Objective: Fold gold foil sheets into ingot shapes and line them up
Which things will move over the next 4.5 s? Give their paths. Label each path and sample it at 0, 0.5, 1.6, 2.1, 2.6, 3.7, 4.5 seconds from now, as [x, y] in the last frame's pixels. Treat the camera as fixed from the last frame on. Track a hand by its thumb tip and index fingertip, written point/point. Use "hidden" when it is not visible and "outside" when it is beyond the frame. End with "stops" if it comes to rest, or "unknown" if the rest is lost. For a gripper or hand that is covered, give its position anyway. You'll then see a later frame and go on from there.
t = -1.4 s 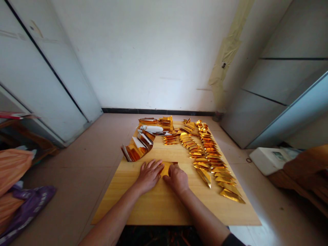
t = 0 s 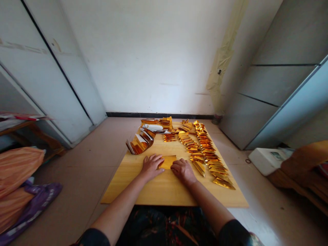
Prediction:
left hand: [163, 170]/[165, 160] [165, 165]/[165, 166] [165, 157]/[163, 156] [164, 157]/[163, 155] [164, 161]/[165, 162] [162, 163]/[164, 161] [160, 164]/[163, 161]
right hand: [172, 168]/[171, 170] [171, 170]/[171, 169] [177, 160]/[176, 158] [177, 160]/[176, 159] [176, 161]/[172, 163] [171, 164]/[168, 163] [173, 166]/[172, 162]

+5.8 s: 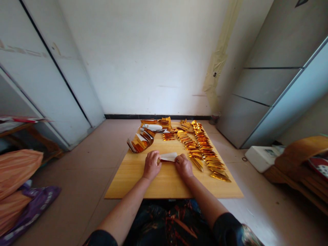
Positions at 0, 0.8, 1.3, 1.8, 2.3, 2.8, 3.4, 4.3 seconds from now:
left hand: [158, 162]/[161, 160] [159, 162]/[162, 159] [161, 161]/[164, 160] [161, 161]/[163, 161] [161, 162]/[164, 163] [162, 159]/[163, 160] [161, 158]/[163, 158] [165, 160]/[166, 162]

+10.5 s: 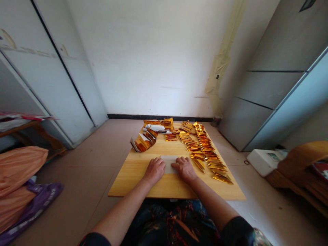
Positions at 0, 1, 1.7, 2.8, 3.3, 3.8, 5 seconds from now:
left hand: [163, 166]/[164, 168] [163, 167]/[166, 168] [164, 167]/[166, 166] [165, 167]/[168, 166] [165, 169]/[167, 169] [166, 172]/[167, 169] [166, 173]/[168, 174]
right hand: [175, 167]/[173, 167] [171, 160]/[170, 159] [171, 166]/[169, 165] [170, 172]/[169, 167] [174, 173]/[172, 166] [173, 170]/[172, 168] [174, 171]/[173, 173]

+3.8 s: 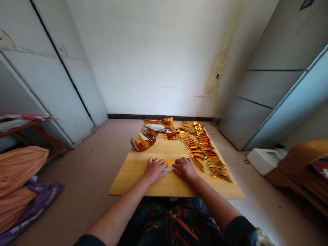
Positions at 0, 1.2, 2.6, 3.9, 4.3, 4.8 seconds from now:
right hand: [173, 169]/[172, 167] [174, 171]/[173, 172] [173, 168]/[174, 169] [175, 168]/[173, 166] [176, 168]/[172, 169] [172, 173]/[167, 173]

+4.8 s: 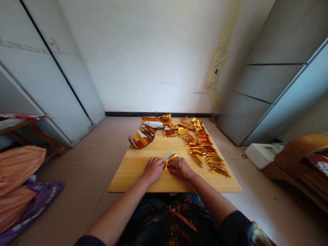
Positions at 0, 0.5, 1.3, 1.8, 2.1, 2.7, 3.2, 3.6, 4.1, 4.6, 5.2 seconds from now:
left hand: [164, 166]/[166, 167] [161, 167]/[165, 167] [162, 166]/[163, 167] [161, 165]/[161, 168] [161, 164]/[162, 167] [162, 163]/[164, 164] [162, 163]/[163, 165] [162, 164]/[166, 163] [163, 163]/[166, 164] [162, 162]/[165, 160] [165, 164]/[166, 166]
right hand: [170, 169]/[166, 169] [167, 169]/[168, 168] [168, 165]/[169, 167] [169, 161]/[169, 164] [169, 161]/[169, 164] [169, 162]/[169, 164] [170, 161]/[169, 164] [169, 161]/[169, 164] [169, 162]/[169, 163] [173, 164]/[169, 162] [172, 163]/[170, 165]

